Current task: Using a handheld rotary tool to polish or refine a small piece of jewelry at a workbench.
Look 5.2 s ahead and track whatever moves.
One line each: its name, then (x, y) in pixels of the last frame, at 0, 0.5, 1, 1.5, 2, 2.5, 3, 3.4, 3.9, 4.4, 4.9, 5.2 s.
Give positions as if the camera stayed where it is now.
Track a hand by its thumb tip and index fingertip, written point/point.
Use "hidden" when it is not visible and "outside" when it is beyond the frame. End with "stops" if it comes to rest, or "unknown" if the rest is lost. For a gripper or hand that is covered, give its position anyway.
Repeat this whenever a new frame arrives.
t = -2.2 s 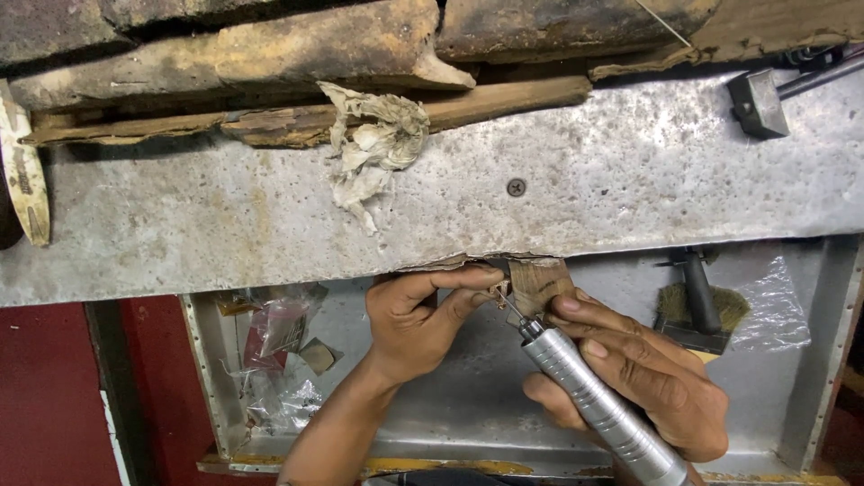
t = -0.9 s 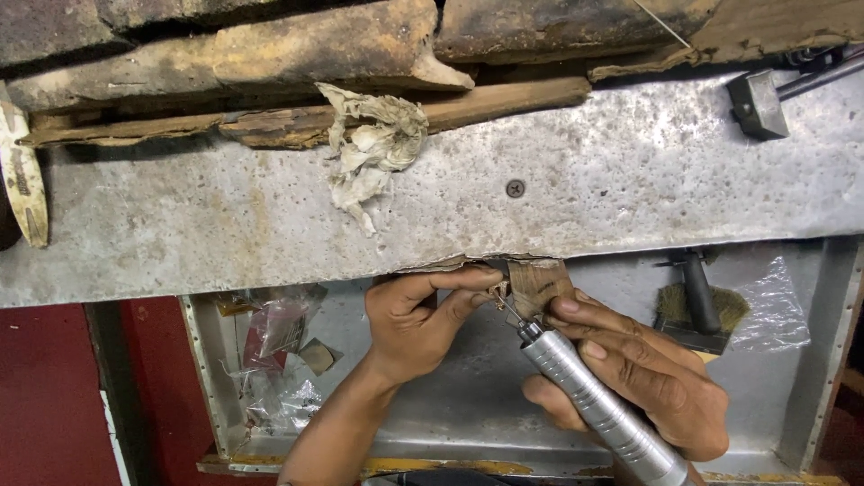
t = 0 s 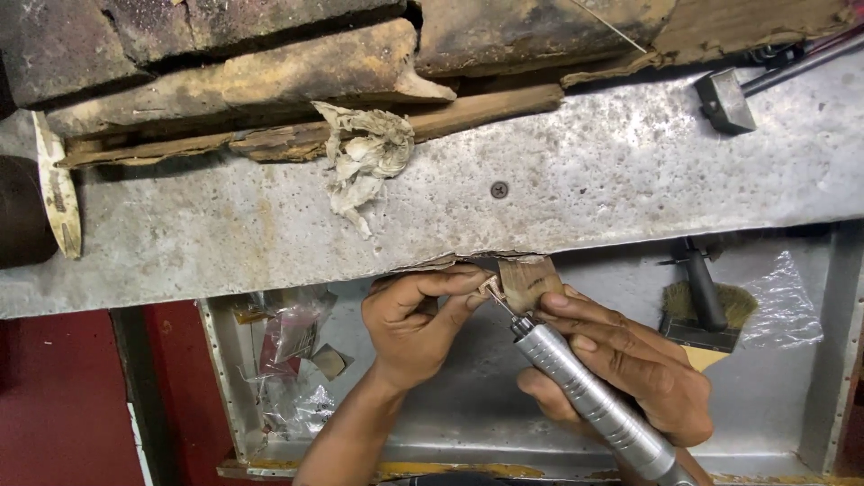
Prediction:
silver rotary tool handpiece: (587, 396) (587, 393) (586, 392) (586, 392) (587, 392) (588, 392) (600, 395) (603, 394) (605, 395) (601, 403) (595, 397) (592, 395)
small gold jewelry piece: (490, 286) (490, 286) (490, 288) (491, 287) (491, 287) (491, 287) (482, 283) (498, 291) (464, 297) (486, 291) stops
left hand: (480, 296)/(473, 282) (481, 296)/(474, 282) (480, 298)/(473, 283) (482, 297)/(473, 282) (479, 296)/(474, 283) (482, 296)/(473, 283) (474, 293)/(466, 283) (498, 301)/(488, 285) (463, 315)/(447, 288) (476, 307)/(472, 285) stops
right hand: (516, 390)/(567, 337) (514, 391)/(567, 335) (514, 391)/(566, 339) (516, 393)/(566, 337) (516, 390)/(568, 338) (516, 392)/(564, 337) (536, 391)/(578, 338) (544, 392)/(586, 337) (554, 392)/(581, 337) (536, 400)/(578, 349) (525, 392)/(573, 337) (521, 392)/(565, 337)

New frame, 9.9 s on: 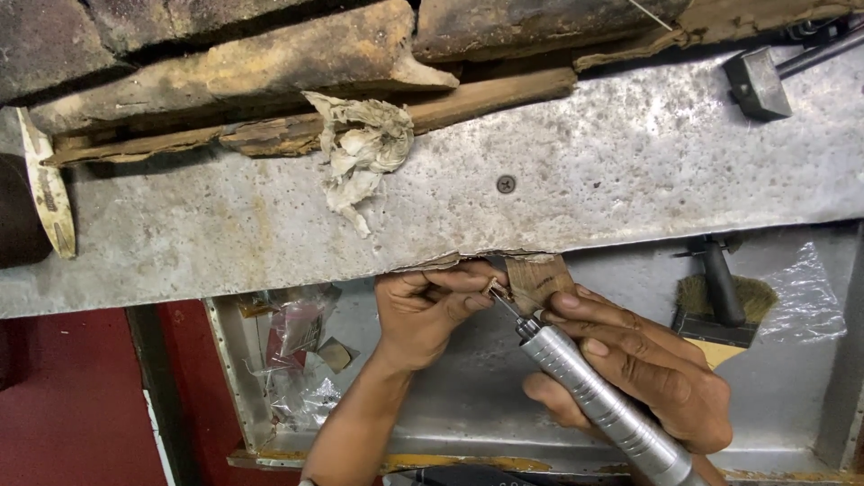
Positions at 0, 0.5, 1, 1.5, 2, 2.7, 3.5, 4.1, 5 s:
silver rotary tool handpiece: (599, 398) (599, 399) (600, 399) (600, 399) (599, 398) (598, 399) (669, 441) (695, 471) (704, 470)
small gold jewelry piece: (494, 286) (494, 286) (494, 287) (494, 286) (495, 286) (495, 286) (547, 386) (569, 420) (575, 420)
left hand: (483, 303)/(479, 287) (483, 300)/(481, 285) (484, 301)/(480, 287) (482, 301)/(477, 288) (482, 303)/(480, 287) (482, 302)/(480, 285) (535, 405)/(529, 376) (554, 451)/(544, 380) (551, 432)/(556, 400)
right hand: (521, 398)/(583, 343) (523, 399)/(580, 343) (525, 402)/(580, 341) (524, 398)/(581, 341) (526, 395)/(581, 339) (523, 402)/(582, 341) (575, 425)/(640, 399) (585, 426)/(661, 435) (595, 423)/(672, 432)

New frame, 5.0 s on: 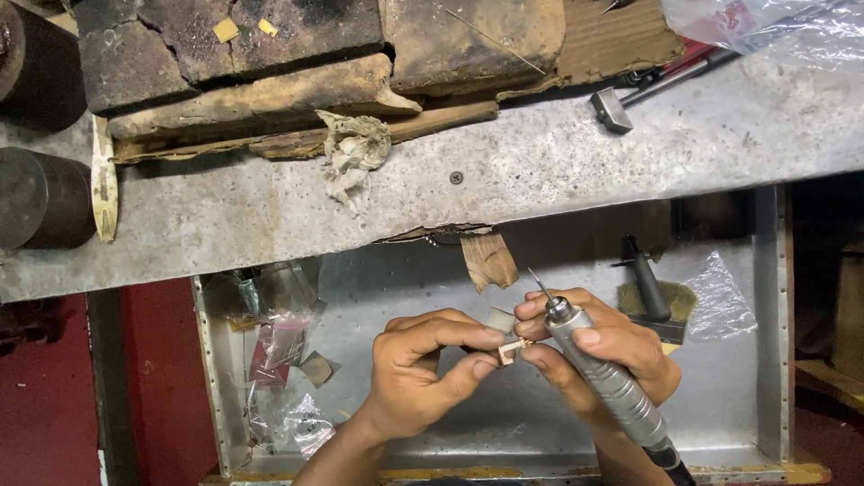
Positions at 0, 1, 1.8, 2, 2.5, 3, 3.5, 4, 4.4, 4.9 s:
silver rotary tool handpiece: (605, 373) (597, 376) (603, 372) (589, 368) (573, 356) (545, 352) stops
small gold jewelry piece: (512, 350) (504, 340) (503, 346) (508, 353) (453, 296) (456, 280) stops
left hand: (494, 360)/(498, 338) (502, 357)/(491, 347) (498, 355)/(492, 352) (499, 358)/(496, 354) (450, 308)/(453, 285) (447, 287)/(447, 270) (443, 293)/(444, 272) (439, 288)/(442, 274) stops
right hand: (529, 356)/(578, 342) (521, 360)/(567, 348) (537, 349)/(581, 344) (517, 353)/(552, 339) (546, 394)/(547, 307) (496, 363)/(521, 303) (499, 368)/(525, 299) stops

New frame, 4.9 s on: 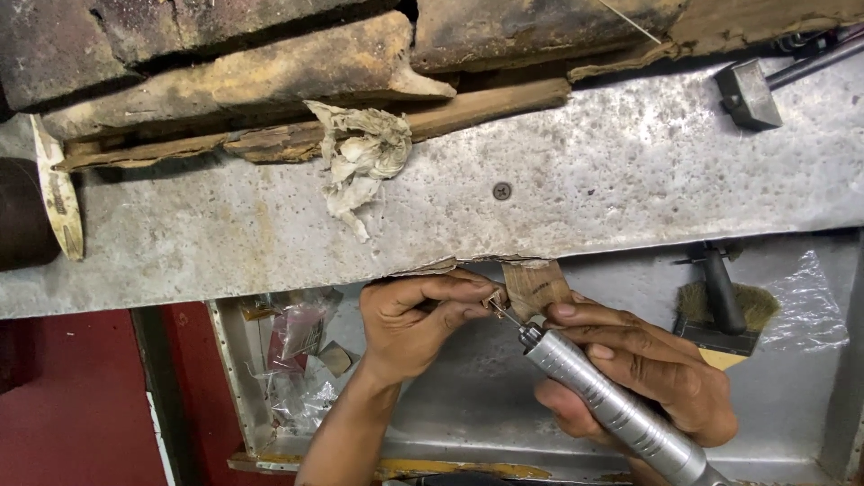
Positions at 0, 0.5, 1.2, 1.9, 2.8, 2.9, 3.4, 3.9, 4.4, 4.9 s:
right hand: (549, 412)/(586, 340) (551, 406)/(584, 342) (549, 412)/(582, 344) (549, 401)/(590, 351) stops

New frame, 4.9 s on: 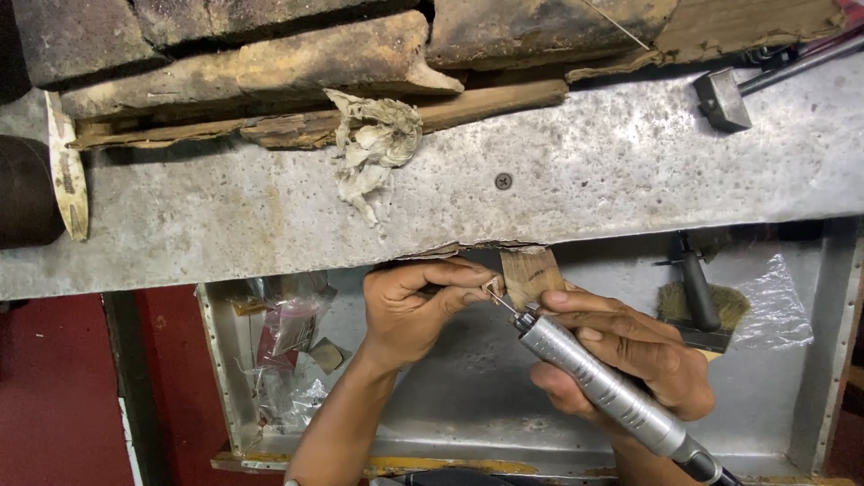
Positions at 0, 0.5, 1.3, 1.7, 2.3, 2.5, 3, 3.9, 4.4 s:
silver rotary tool handpiece: (599, 382) (598, 383) (597, 384) (596, 383) (602, 384) (608, 383) (630, 409) (643, 416) (609, 401)
left hand: (480, 297)/(479, 276) (477, 296)/(477, 276) (474, 297)/(477, 277) (475, 296)/(476, 277) (478, 293)/(476, 275) (479, 288)/(477, 269) (486, 332)/(501, 320) (493, 302)/(493, 286) (486, 294)/(484, 269)
right hand: (535, 380)/(584, 338) (537, 385)/(582, 329) (538, 386)/(580, 331) (535, 388)/(574, 329) (550, 387)/(583, 331) (560, 377)/(595, 335) (566, 403)/(599, 364) (609, 466)/(611, 356) (549, 386)/(584, 341)

